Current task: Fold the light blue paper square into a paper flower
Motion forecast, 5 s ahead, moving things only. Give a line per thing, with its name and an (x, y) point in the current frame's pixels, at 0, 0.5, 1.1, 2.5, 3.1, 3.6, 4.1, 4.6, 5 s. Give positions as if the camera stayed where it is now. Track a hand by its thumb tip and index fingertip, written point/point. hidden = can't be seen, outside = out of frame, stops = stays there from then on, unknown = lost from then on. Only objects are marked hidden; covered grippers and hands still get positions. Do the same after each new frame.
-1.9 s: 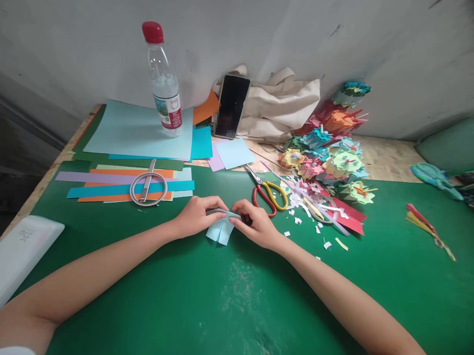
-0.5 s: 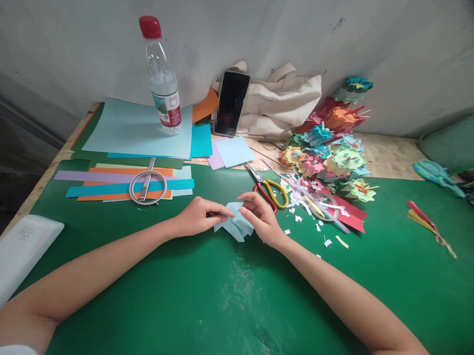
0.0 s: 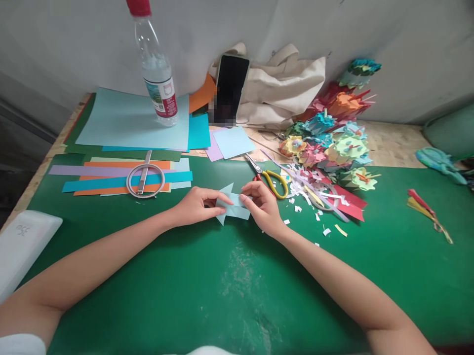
light blue folded paper: (233, 205) (231, 194) (231, 196) (230, 198) stops
left hand: (225, 211)/(231, 206) (225, 198)/(228, 191) (225, 200)/(228, 194) (223, 201)/(227, 200) (224, 203)/(228, 197) (223, 201)/(226, 198) stops
right hand: (241, 195)/(243, 192) (243, 193)/(250, 192) (239, 201)/(237, 187) (238, 201)/(233, 204) (238, 205)/(233, 198) (238, 200)/(233, 200) (236, 203)/(235, 198) (233, 207)/(234, 198) (233, 208)/(234, 198)

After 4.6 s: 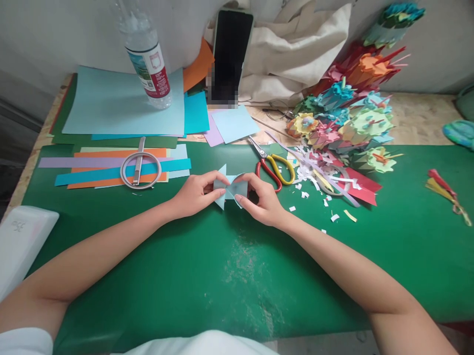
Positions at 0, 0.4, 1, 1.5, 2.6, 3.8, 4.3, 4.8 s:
left hand: (223, 191)/(226, 187) (224, 191)/(226, 188) (224, 192)/(226, 189) (224, 194)/(226, 193) (225, 194)/(226, 197) stops
right hand: (235, 195)/(236, 186) (235, 196)/(236, 186) (234, 196)/(234, 188) (233, 196)/(233, 194) (234, 195)/(234, 198) stops

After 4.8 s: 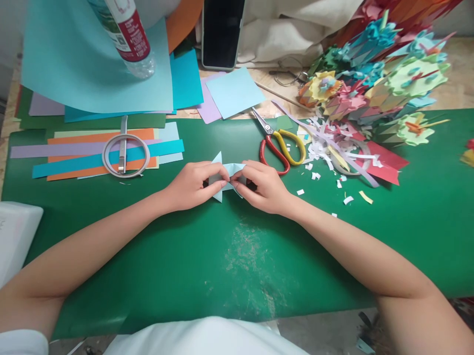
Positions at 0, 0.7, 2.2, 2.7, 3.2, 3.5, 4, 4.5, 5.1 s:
left hand: (225, 181)/(226, 182) (225, 179)/(230, 181) (222, 180)/(222, 160) (222, 182)/(223, 161) (223, 183)/(225, 162) (222, 183)/(225, 162) (223, 183)/(226, 164) (222, 183)/(228, 164) (223, 183)/(226, 158)
right hand: (234, 180)/(234, 185) (232, 184)/(231, 171) (231, 183)/(233, 178) (231, 184)/(232, 180) (231, 183)/(234, 182) (232, 182)/(234, 184) (232, 184)/(236, 186) (229, 188)/(233, 176) (229, 187)/(234, 170)

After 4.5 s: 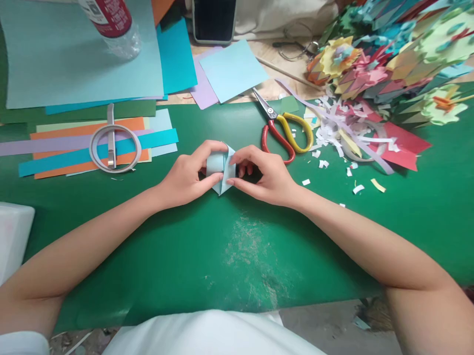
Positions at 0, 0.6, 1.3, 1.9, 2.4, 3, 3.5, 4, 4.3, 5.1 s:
light blue folded paper: (222, 169) (223, 165) (223, 177) (231, 163) (233, 169) (233, 163) (233, 165) (234, 171) stops
left hand: (220, 175)/(226, 154) (221, 176)/(223, 148) (218, 191)/(236, 165) (226, 173)/(226, 151) (225, 172)/(229, 161) (224, 161)/(225, 156) (223, 157)/(226, 156) (224, 168)/(229, 163) stops
right hand: (227, 181)/(231, 167) (228, 180)/(233, 161) (229, 179)/(231, 162) (241, 165)/(254, 170) (236, 172)/(236, 157) (238, 167)/(236, 148) (237, 170)/(235, 151) (238, 174)/(232, 158) (246, 171)/(233, 159) (249, 165)/(235, 159)

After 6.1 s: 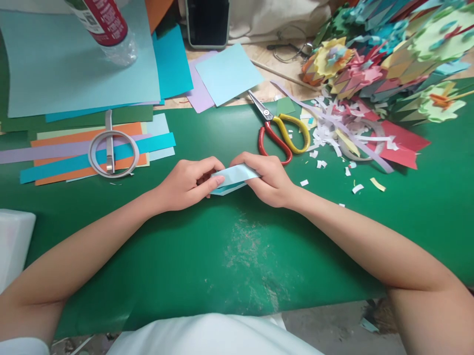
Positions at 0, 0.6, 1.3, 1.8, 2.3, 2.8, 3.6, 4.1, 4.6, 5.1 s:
light blue folded paper: (233, 178) (231, 181) (234, 181) (234, 181) (234, 186) (233, 192) (228, 195) (224, 189) (231, 196) (227, 203)
left hand: (225, 178)/(223, 180) (225, 179)/(223, 181) (226, 179)/(222, 182) (224, 178)/(222, 184) (227, 185)/(223, 190) (226, 184)/(221, 190) (226, 177)/(223, 185) (220, 169)/(222, 179) (227, 177)/(229, 188) (226, 182)/(228, 193)
right hand: (243, 170)/(234, 174) (241, 170)/(234, 176) (240, 169)/(234, 176) (242, 168)/(235, 175) (242, 170)/(235, 174) (240, 174)/(235, 178) (237, 177)/(237, 180) (237, 171)/(225, 167) (242, 181)/(229, 175) (235, 187)/(228, 183)

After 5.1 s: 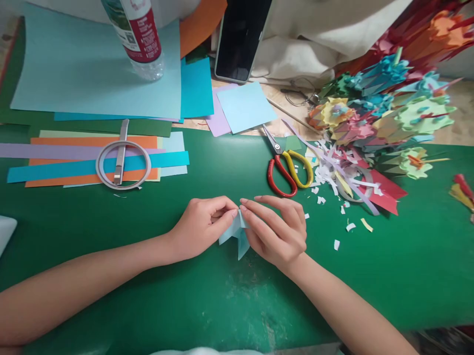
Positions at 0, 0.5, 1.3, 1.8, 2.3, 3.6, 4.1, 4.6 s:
light blue folded paper: (236, 232) (239, 236) (234, 233) (247, 232) (246, 234) (245, 232) (245, 232) (245, 236)
left hand: (238, 210)/(236, 220) (236, 213)/(232, 224) (238, 210)/(238, 217) (237, 214)/(235, 221) (242, 222)/(238, 225) (242, 218)/(229, 221) (242, 217)/(229, 220) (244, 223)/(236, 227)
right hand: (245, 215)/(239, 212) (249, 217)/(240, 214) (247, 227)/(236, 213) (253, 211)/(250, 208) (247, 209)/(250, 219) (249, 219)/(246, 216) (245, 221)/(249, 222) (244, 224)/(246, 227)

